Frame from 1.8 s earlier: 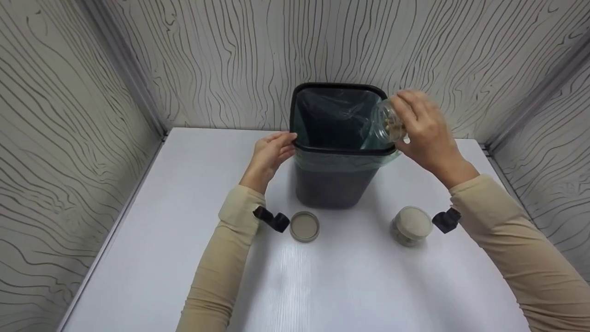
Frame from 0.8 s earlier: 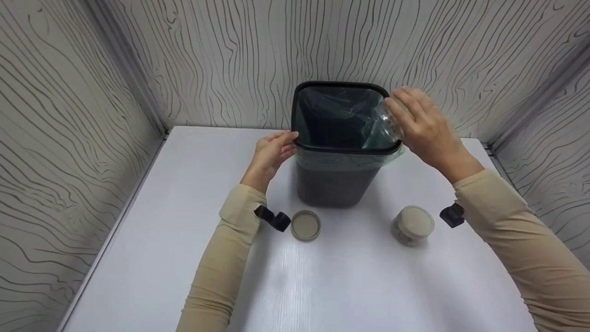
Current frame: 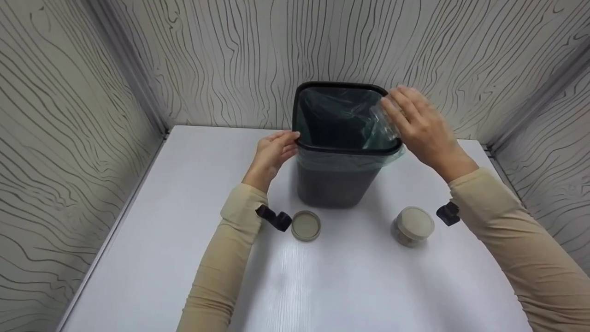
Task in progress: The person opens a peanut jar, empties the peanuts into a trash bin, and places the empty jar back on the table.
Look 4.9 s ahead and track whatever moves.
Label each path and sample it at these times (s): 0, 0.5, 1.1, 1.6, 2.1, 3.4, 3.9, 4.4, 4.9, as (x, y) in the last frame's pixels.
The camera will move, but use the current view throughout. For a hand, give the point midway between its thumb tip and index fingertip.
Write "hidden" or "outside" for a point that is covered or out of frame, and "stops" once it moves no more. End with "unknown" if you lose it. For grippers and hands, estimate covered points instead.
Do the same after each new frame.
clear open jar: (390, 118) (386, 118) (388, 115) (384, 115) (380, 119) (379, 116) (378, 122) (380, 123) (391, 122)
right hand: (397, 116) (395, 114) (397, 112) (394, 113) (392, 116) (382, 123) (387, 124) (393, 122) (401, 117)

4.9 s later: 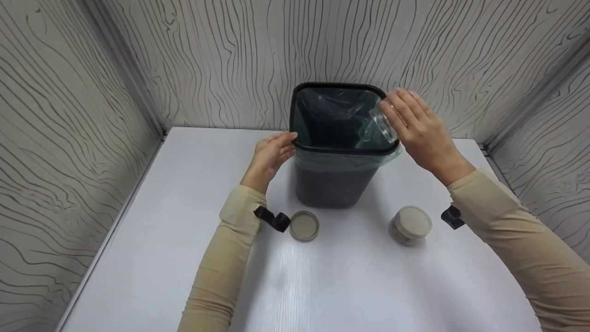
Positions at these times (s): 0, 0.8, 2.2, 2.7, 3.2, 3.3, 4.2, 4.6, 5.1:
clear open jar: (388, 122) (400, 123) (417, 147) (413, 160) (405, 174) (402, 176) (388, 190) (380, 196) (377, 199)
right hand: (397, 117) (409, 129) (420, 155) (415, 168) (407, 183) (405, 186) (394, 199) (385, 205) (383, 208)

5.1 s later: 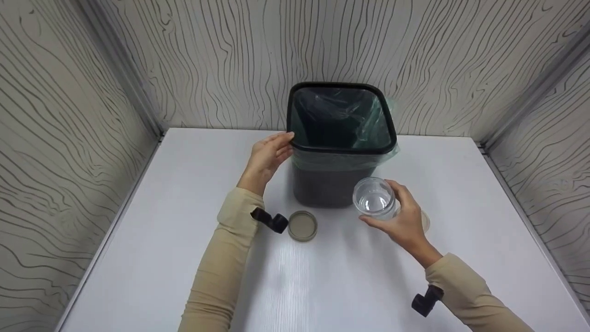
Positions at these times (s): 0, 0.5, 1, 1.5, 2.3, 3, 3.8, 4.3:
clear open jar: (375, 198) (370, 205) (363, 210) (357, 214) (349, 222) (342, 225) stops
right hand: (380, 207) (375, 213) (369, 218) (364, 222) (355, 230) (349, 232) stops

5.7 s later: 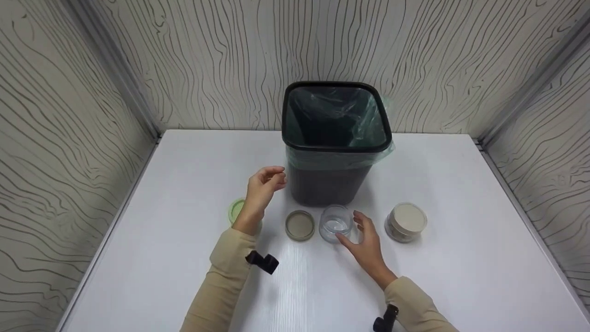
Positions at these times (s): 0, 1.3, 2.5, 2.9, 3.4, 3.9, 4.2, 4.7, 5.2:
jar with green lid: (238, 212) (238, 212) (248, 215) (248, 215) (249, 216) (256, 216) (263, 217) (269, 217) (276, 217)
left hand: (290, 181) (267, 212) (256, 219) (256, 219) (257, 219) (265, 219) (273, 221) (279, 221) (287, 222)
right hand: (353, 231) (351, 235) (333, 255) stops

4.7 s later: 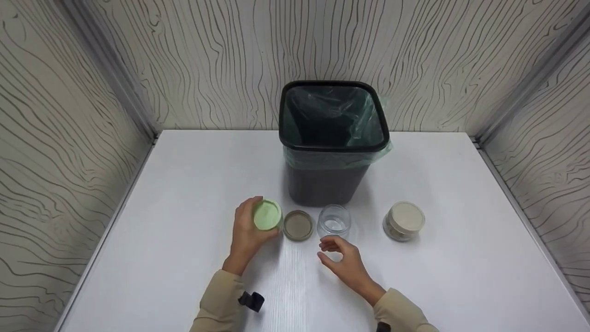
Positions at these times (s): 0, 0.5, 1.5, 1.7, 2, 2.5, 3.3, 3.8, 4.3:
jar with green lid: (267, 218) (274, 218) (292, 226) (295, 227) (300, 229) (306, 233) (314, 237) stops
left hand: (277, 221) (285, 223) (303, 231) (307, 233) (311, 235) (318, 238) (326, 242) stops

